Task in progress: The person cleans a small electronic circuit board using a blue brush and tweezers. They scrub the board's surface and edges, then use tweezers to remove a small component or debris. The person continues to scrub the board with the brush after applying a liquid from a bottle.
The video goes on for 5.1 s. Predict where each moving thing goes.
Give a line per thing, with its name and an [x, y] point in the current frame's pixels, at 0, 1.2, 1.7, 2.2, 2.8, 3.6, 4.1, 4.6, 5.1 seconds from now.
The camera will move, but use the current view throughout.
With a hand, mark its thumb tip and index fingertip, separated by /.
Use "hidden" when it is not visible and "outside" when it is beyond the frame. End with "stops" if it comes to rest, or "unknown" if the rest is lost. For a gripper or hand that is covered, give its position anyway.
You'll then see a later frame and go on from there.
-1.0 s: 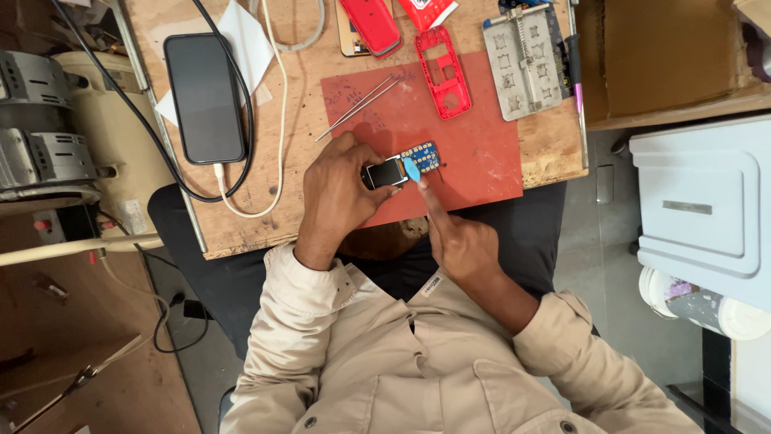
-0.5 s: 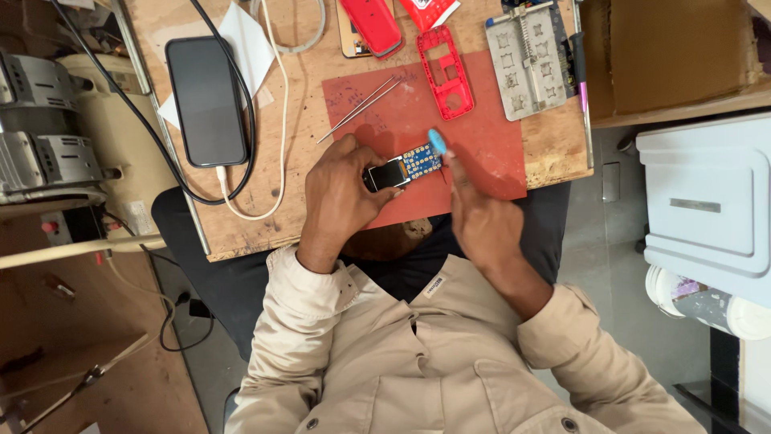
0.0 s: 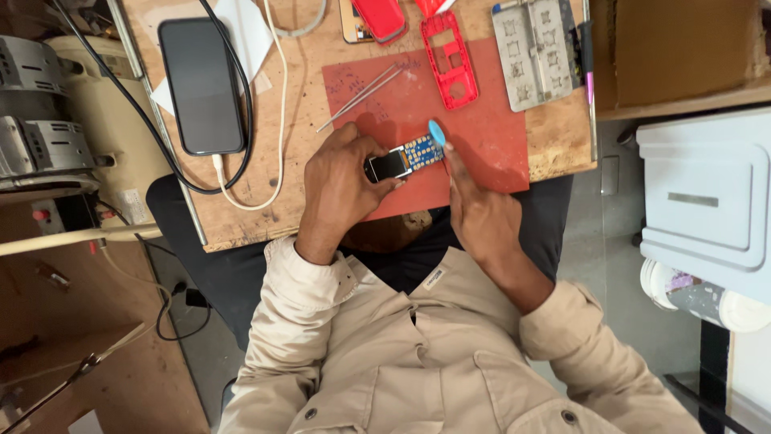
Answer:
blue-headed toothbrush: [447, 149] [449, 170] [427, 174] [430, 180] [429, 177] [456, 170] [450, 167] [423, 175] [489, 145]
right hand: [454, 187]/[451, 151] [456, 202]/[451, 165] [434, 208]/[429, 170] [436, 215]/[433, 175] [437, 211]/[432, 174] [456, 204]/[457, 166] [448, 203]/[447, 165] [434, 206]/[431, 169] [486, 172]/[489, 139]

